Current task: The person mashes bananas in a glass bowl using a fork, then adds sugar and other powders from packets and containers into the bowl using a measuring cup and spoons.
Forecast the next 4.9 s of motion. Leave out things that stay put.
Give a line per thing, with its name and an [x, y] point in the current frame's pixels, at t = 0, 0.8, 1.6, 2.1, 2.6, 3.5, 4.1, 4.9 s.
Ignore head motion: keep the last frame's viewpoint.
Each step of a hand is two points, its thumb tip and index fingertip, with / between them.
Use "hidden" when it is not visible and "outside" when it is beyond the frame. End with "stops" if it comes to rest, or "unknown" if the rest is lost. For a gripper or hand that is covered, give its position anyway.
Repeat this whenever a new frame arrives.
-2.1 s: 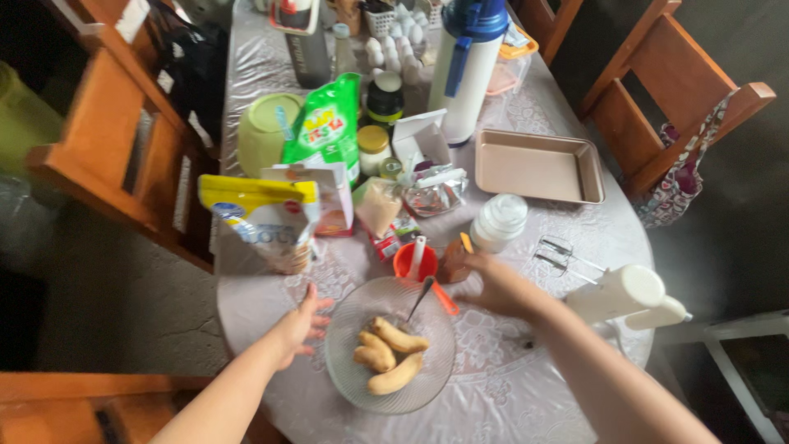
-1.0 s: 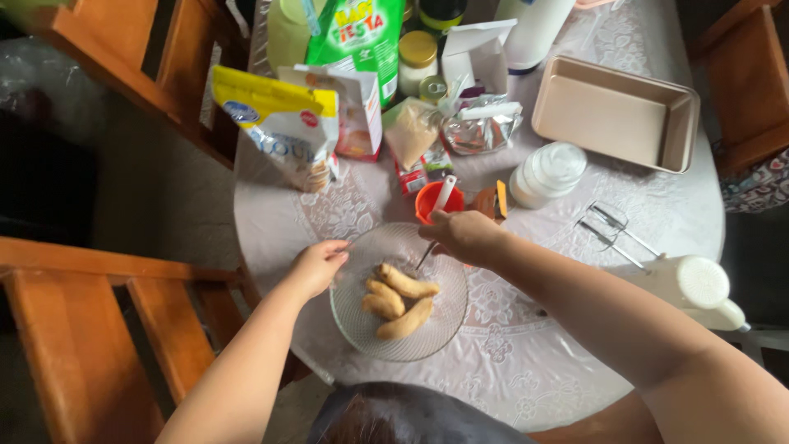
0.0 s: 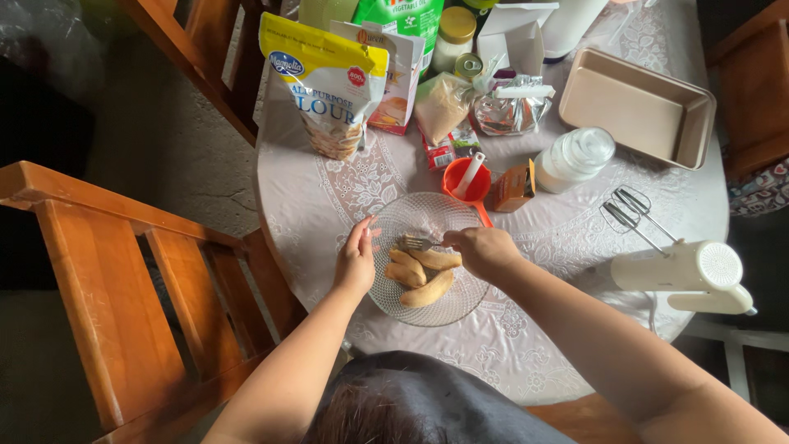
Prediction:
clear textured glass bowl: [429, 259] [422, 263] [423, 259] [419, 274] [426, 268] [422, 282] stops
metal fork: [432, 243] [440, 236] [441, 239] [437, 263] [435, 259] [446, 274] [456, 275] [456, 259]
left hand: [366, 232]/[372, 219] [367, 233]/[372, 220] [369, 231]/[374, 220] [364, 276]/[356, 249] [374, 278]/[369, 255] [385, 306]/[363, 270] [385, 316]/[367, 276] [389, 308]/[372, 274]
right hand: [457, 247]/[444, 245] [470, 226]/[459, 227] [462, 229]/[458, 233] [468, 281]/[447, 265] [455, 271]/[446, 265] [468, 279]/[456, 269] [474, 288]/[463, 277] [491, 260]/[472, 256]

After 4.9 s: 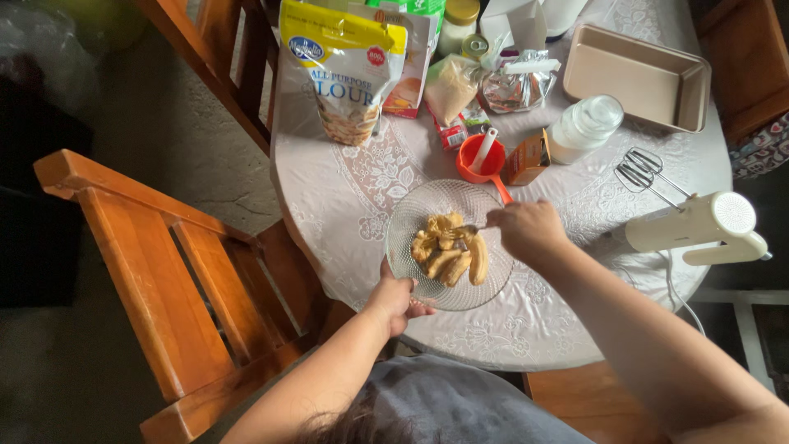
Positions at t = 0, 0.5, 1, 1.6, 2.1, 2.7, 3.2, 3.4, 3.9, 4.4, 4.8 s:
metal fork: [477, 228] [472, 219] [465, 226] [459, 215] [462, 216] [463, 213] [440, 224] [443, 218] [433, 227] [442, 228] [431, 222]
left hand: [413, 283]/[393, 252] [416, 283]/[391, 254] [402, 269]/[389, 240] [401, 270]/[388, 238] [403, 267]/[391, 238] [397, 257]/[391, 221] [379, 251]/[376, 216] [376, 251]/[373, 213] [380, 255]/[376, 216] [379, 254]/[375, 213] [379, 255]/[381, 217]
right hand: [510, 228]/[491, 227] [495, 220]/[482, 218] [482, 213]/[480, 217] [478, 200]/[469, 202] [471, 203]/[468, 206] [477, 199]/[473, 203] [455, 217]/[442, 220] [454, 207]/[433, 208] [445, 215]/[434, 216] [450, 221]/[449, 225] [444, 207]/[439, 212]

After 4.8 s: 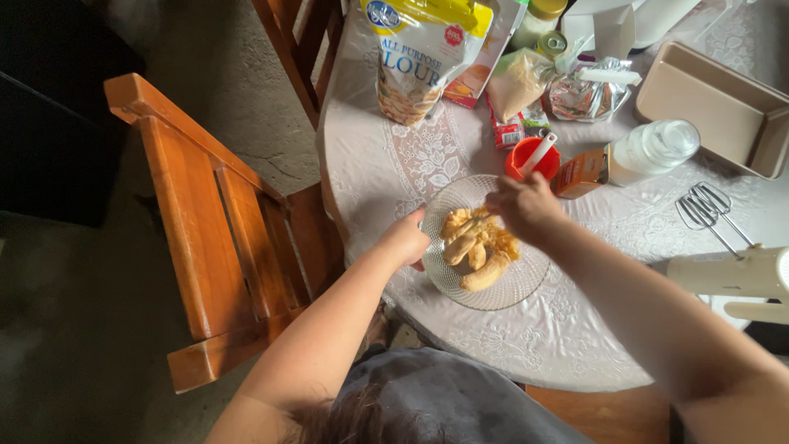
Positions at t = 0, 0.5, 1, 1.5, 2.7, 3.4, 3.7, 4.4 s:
metal fork: [480, 221] [492, 231] [500, 225] [488, 229] [496, 231] [480, 237] stops
right hand: [497, 208]/[490, 213] [509, 227]/[503, 232] [518, 215]/[515, 218] [499, 226]/[496, 229] [525, 230]/[511, 229] [493, 247]/[489, 244] [497, 241]/[485, 238] [486, 236]/[489, 234]

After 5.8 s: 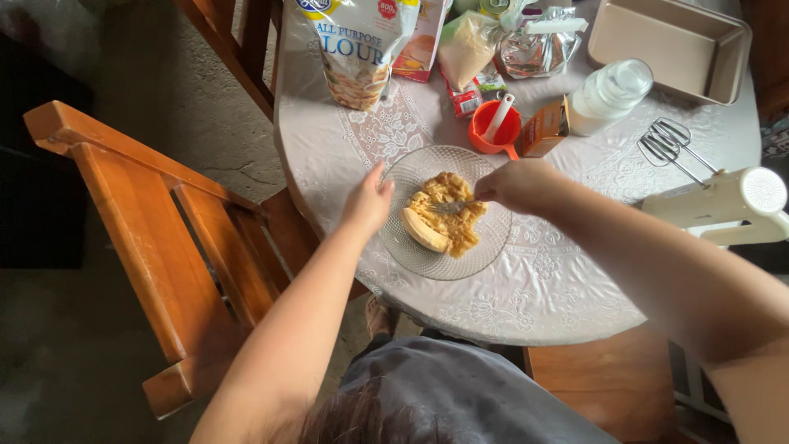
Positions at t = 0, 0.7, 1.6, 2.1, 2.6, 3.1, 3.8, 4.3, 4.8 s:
metal fork: [466, 203] [447, 205] [443, 204] [434, 212] [435, 224] [432, 220] [436, 220] [437, 222] [437, 232]
left hand: [392, 184]/[381, 159] [381, 193]/[386, 186] [384, 190]/[377, 181] [377, 197]/[386, 194] [379, 182]/[388, 182] [383, 176]/[393, 178] [385, 177]/[394, 182] [385, 177]/[394, 181] [375, 201]/[382, 200]
right hand: [490, 204]/[483, 200] [460, 202]/[459, 203] [456, 202]/[458, 202] [449, 210]/[442, 205] [446, 223]/[446, 221] [461, 216]/[454, 214] [461, 217]/[448, 218] [449, 222]/[439, 219] [458, 230]/[442, 231]

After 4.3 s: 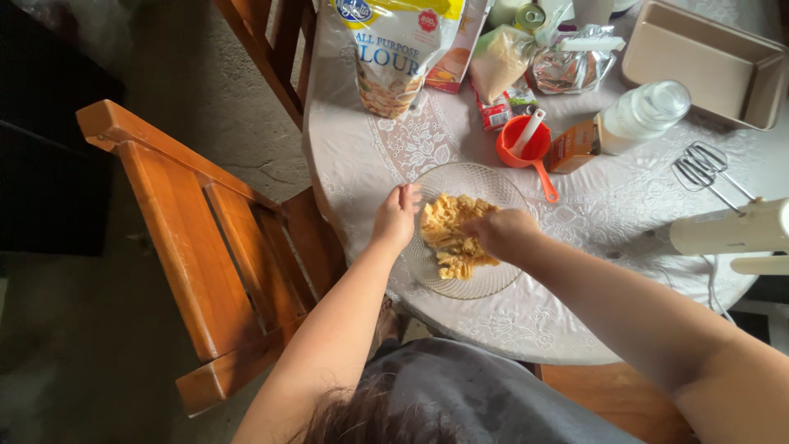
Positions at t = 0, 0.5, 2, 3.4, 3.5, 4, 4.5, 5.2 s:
clear textured glass bowl: [465, 231] [464, 226] [472, 229] [479, 220] [476, 219] [474, 227] [480, 222] [470, 226]
metal fork: [459, 234] [458, 243] [470, 228] [462, 231] [473, 229] [483, 204] [489, 232] [480, 232]
peeled bananas: [457, 236] [455, 227] [461, 226] [471, 218] [466, 220] [465, 231] [469, 229] [458, 234]
left hand: [409, 187]/[417, 190] [398, 210]/[404, 209] [423, 245]/[429, 246] [432, 251]/[420, 217] [431, 255]/[413, 223] [423, 234]/[416, 217] [435, 256]/[416, 223] [417, 235]/[420, 207]
right hand: [471, 234]/[461, 231] [479, 243]/[463, 243] [493, 240]/[478, 237] [474, 226]/[465, 222] [493, 230]/[483, 231] [505, 218]/[496, 214] [516, 229]/[501, 224] [500, 234]/[499, 237]

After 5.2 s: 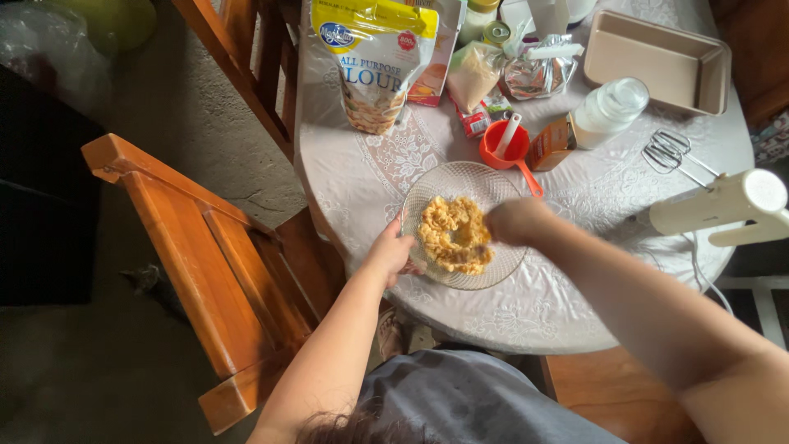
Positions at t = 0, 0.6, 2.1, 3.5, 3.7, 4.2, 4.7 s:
clear textured glass bowl: [465, 224] [461, 225] [424, 232] [456, 226] stops
metal fork: [475, 231] [464, 223] [454, 172] stops
peeled bananas: [454, 234] [454, 233] [425, 238] stops
small plastic bag of brown sugar: [473, 75] [473, 75] [471, 81] [583, 277] [583, 271] [573, 269] [561, 259]
left hand: [414, 239]/[414, 211] [409, 236]/[400, 208] [382, 206]/[382, 186] [580, 256]/[584, 244] [584, 253]/[589, 236] [576, 246]/[578, 241] [580, 246]/[572, 242]
right hand: [494, 230]/[494, 233] [477, 211]/[474, 210] [478, 64]/[489, 50] [609, 265]/[618, 234] [597, 255]/[590, 247] [579, 233]/[573, 235] [570, 253]/[568, 243]

